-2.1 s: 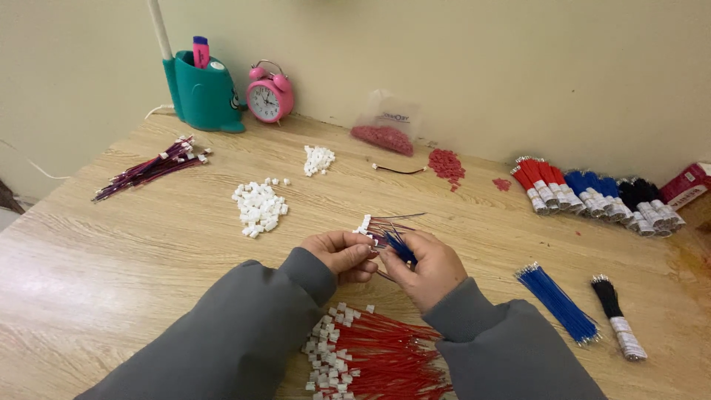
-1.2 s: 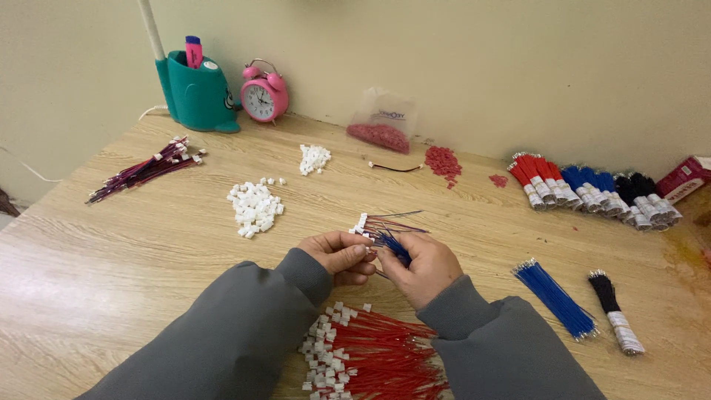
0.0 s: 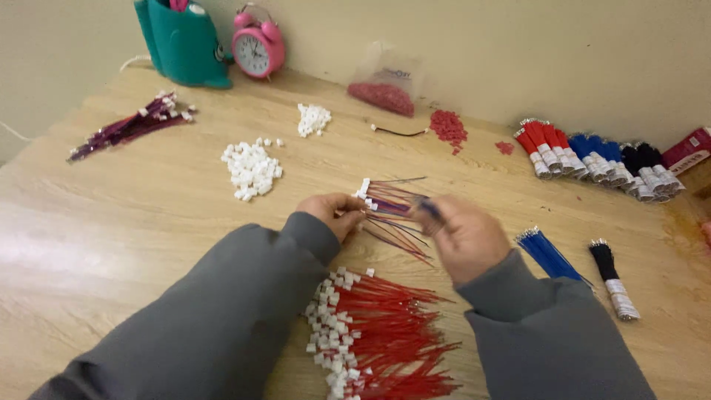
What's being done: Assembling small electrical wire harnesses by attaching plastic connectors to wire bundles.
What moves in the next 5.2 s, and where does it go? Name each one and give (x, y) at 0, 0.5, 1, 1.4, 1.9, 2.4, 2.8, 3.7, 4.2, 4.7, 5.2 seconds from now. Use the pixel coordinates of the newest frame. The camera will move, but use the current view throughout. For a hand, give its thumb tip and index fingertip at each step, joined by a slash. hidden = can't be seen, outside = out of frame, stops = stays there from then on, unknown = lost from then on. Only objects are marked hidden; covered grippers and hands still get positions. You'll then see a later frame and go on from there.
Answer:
bunch of blue wires: (431, 211) (393, 255) (404, 244) (399, 216) (392, 219) (408, 211) (406, 216) (399, 216) (377, 248) (398, 235) (407, 226)
red wire with white connector: hidden hidden (387, 264) (393, 257) (383, 241) (385, 235) (381, 229) (378, 223) (390, 217) hidden hidden
red wire with white connector: hidden hidden hidden hidden hidden hidden hidden hidden hidden (380, 242) (383, 256)
left hand: (361, 216)/(364, 207) (371, 246)/(382, 242) (374, 256)/(382, 249) (371, 243)/(383, 240) (375, 225)/(376, 218) (370, 215)/(373, 212) (368, 218)/(373, 210) (369, 217)/(373, 207) (357, 210)/(359, 194) (367, 218)/(378, 216) (365, 232)/(378, 228)
right hand: (414, 211)/(418, 219) (390, 273)/(396, 267) (397, 256)/(394, 229) (391, 224)/(394, 227) (389, 226)/(387, 241) (390, 215)/(393, 219) (388, 213)/(392, 216) (383, 218)/(388, 219) (370, 269)/(378, 253) (389, 253)/(393, 245) (390, 236)/(397, 241)

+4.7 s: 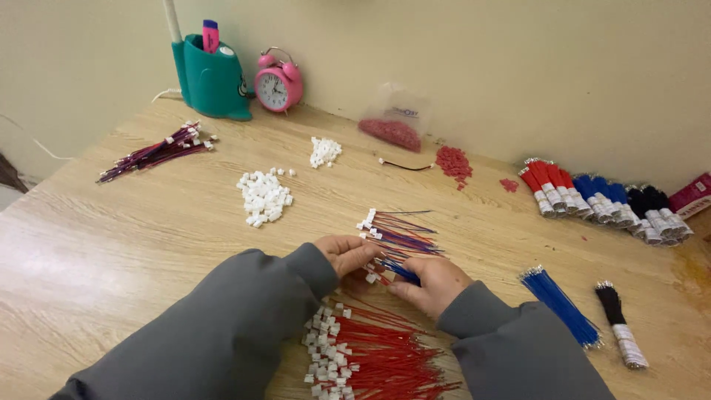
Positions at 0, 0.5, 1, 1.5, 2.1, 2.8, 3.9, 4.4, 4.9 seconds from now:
bunch of blue wires: (401, 271) (410, 263) (402, 256) (399, 256) (409, 249) (408, 251) (402, 253) (406, 238) (380, 289)
red wire with white connector: (383, 277) (385, 291) (381, 292) (386, 288) (386, 268) (386, 268) (382, 263) (390, 263) (396, 255)
left hand: (371, 252)/(382, 251) (369, 266)/(382, 263) (371, 263)/(377, 261) (377, 264)/(378, 256) (374, 254)/(376, 252) (369, 254)/(379, 241) (369, 255)/(371, 244) (373, 252)/(369, 239) (361, 247)/(364, 235)
right hand: (392, 289)/(396, 281) (393, 271)/(400, 276) (399, 261)/(400, 273) (395, 263)/(394, 273) (393, 253)/(393, 251) (392, 257)/(392, 254) (390, 260)/(397, 265) (402, 243)/(404, 252) (371, 302)/(388, 296)

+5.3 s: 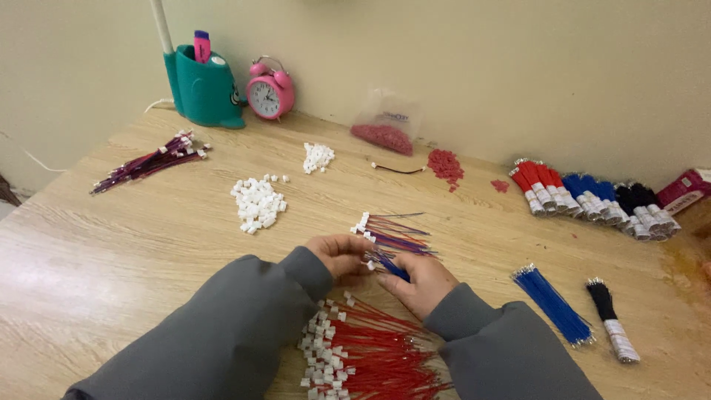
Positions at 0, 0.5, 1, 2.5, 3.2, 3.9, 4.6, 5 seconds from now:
bunch of blue wires: (393, 268) (387, 249) (387, 254) (399, 253) (396, 255) (390, 255) (371, 291) (395, 267)
red wire with white connector: (384, 277) (384, 280) (382, 278) (376, 268) (376, 269) (373, 265) (387, 254) hidden
left hand: (362, 261)/(371, 247) (369, 259)/(373, 247) (365, 255)/(367, 252) (361, 249)/(365, 251) (363, 253)/(372, 251) (363, 256)/(369, 256) (355, 253)/(360, 237) (362, 260)/(371, 249)
right hand: (378, 278)/(396, 282) (386, 258)/(382, 264) (383, 265)/(379, 265) (384, 259)/(386, 252) (384, 261)/(389, 260) (377, 265)/(379, 258) (372, 307)/(381, 304) (383, 284)/(391, 283)

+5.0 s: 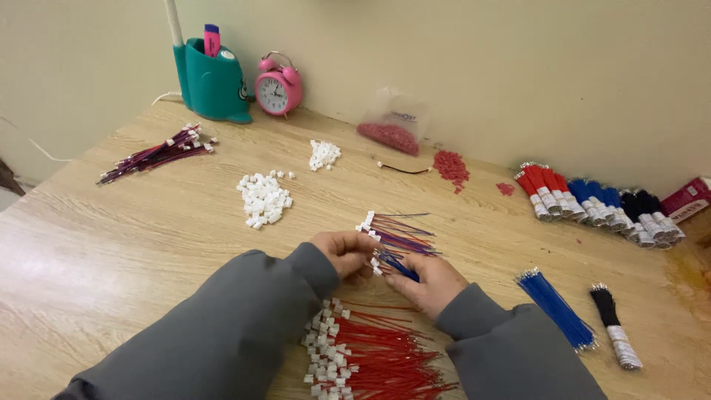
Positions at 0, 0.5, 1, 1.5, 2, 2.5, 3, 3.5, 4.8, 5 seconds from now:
bunch of blue wires: (400, 267) (399, 250) (390, 258) (404, 245) (410, 251) (405, 253) (405, 253) (400, 251) (370, 291) (393, 268)
red wire with white connector: (388, 278) (385, 292) (387, 291) (389, 286) (393, 283) (385, 268) (385, 268) (382, 263) (391, 253) hidden
left hand: (368, 259)/(376, 247) (375, 263)/(375, 258) (378, 258)/(375, 253) (374, 249)/(374, 244) (366, 243)/(371, 245) (369, 242)/(371, 246) (371, 241)/(371, 248) (368, 243)/(371, 245) (362, 241)/(362, 230) (359, 229)/(362, 235)
right hand: (388, 283)/(396, 282) (395, 257)/(390, 266) (386, 265)/(383, 269) (397, 251)/(392, 258) (394, 254)/(389, 244) (389, 255)/(391, 260) (391, 256)/(392, 258) (386, 255)/(386, 256) (370, 303)/(369, 278) (386, 280)/(397, 272)

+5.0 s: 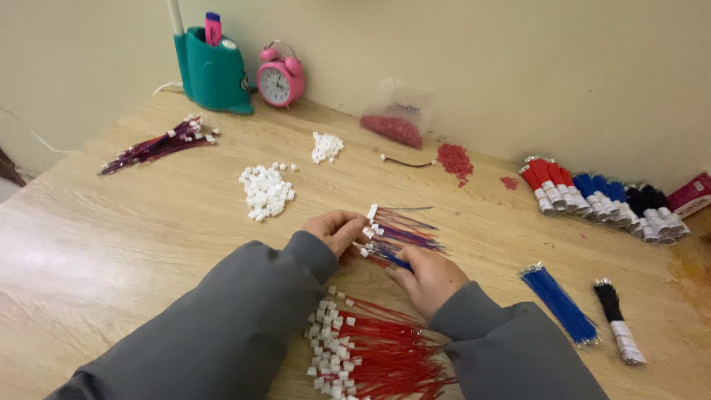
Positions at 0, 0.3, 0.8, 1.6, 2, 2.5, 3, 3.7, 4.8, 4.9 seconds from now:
bunch of blue wires: (396, 260) (405, 251) (397, 239) (411, 244) (413, 242) (412, 242) (404, 245) (400, 248) (399, 267) (404, 261)
left hand: (362, 221)/(365, 227) (372, 243)/(377, 236) (379, 242)/(379, 237) (379, 247)/(380, 243) (373, 240)/(378, 237) (375, 239)/(378, 237) (370, 242)/(376, 237) (375, 241)/(378, 240) (365, 220)/(375, 229) (366, 226)/(384, 235)
right hand: (389, 272)/(399, 264) (395, 261)/(396, 253) (395, 245)/(389, 260) (394, 242)/(393, 244) (394, 243)/(396, 241) (396, 246)/(397, 244) (389, 252)/(393, 252) (388, 252)/(386, 252) (386, 279)/(395, 273) (393, 273)/(392, 256)

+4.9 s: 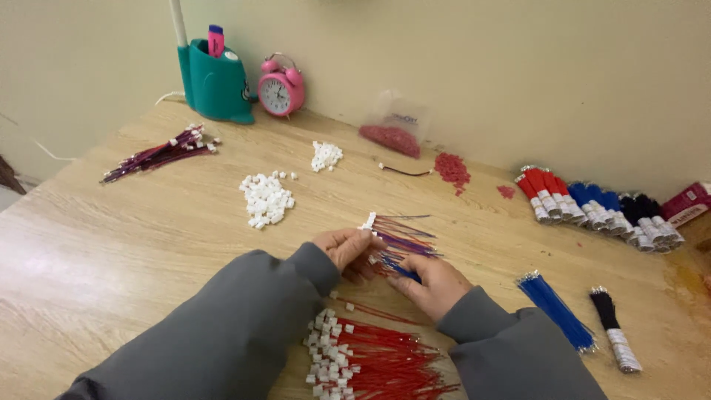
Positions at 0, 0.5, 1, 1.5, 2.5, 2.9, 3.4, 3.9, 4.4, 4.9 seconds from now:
bunch of blue wires: (403, 271) (410, 247) (409, 255) (416, 255) (402, 255) (415, 238) (375, 291) (407, 261) (397, 255) (411, 254)
red wire with white connector: (387, 272) (396, 288) (395, 284) (393, 280) (383, 262) (393, 273) (392, 261) hidden hidden hidden
left hand: (366, 236)/(383, 245) (373, 246)/(377, 244) (377, 248)/(380, 249) (376, 246)/(379, 248) (376, 245)/(377, 248) (367, 242)/(368, 241) (363, 243)/(366, 234) (369, 252)/(372, 248) (377, 256)/(378, 251) (381, 257)/(381, 255)
right hand: (392, 283)/(391, 265) (404, 248)/(397, 261) (392, 257)/(390, 260) (398, 259)/(398, 256) (387, 261)/(391, 259) (406, 238)/(408, 251) (370, 302)/(382, 299) (395, 266)/(400, 266) (392, 264)/(391, 267) (392, 257)/(393, 257)

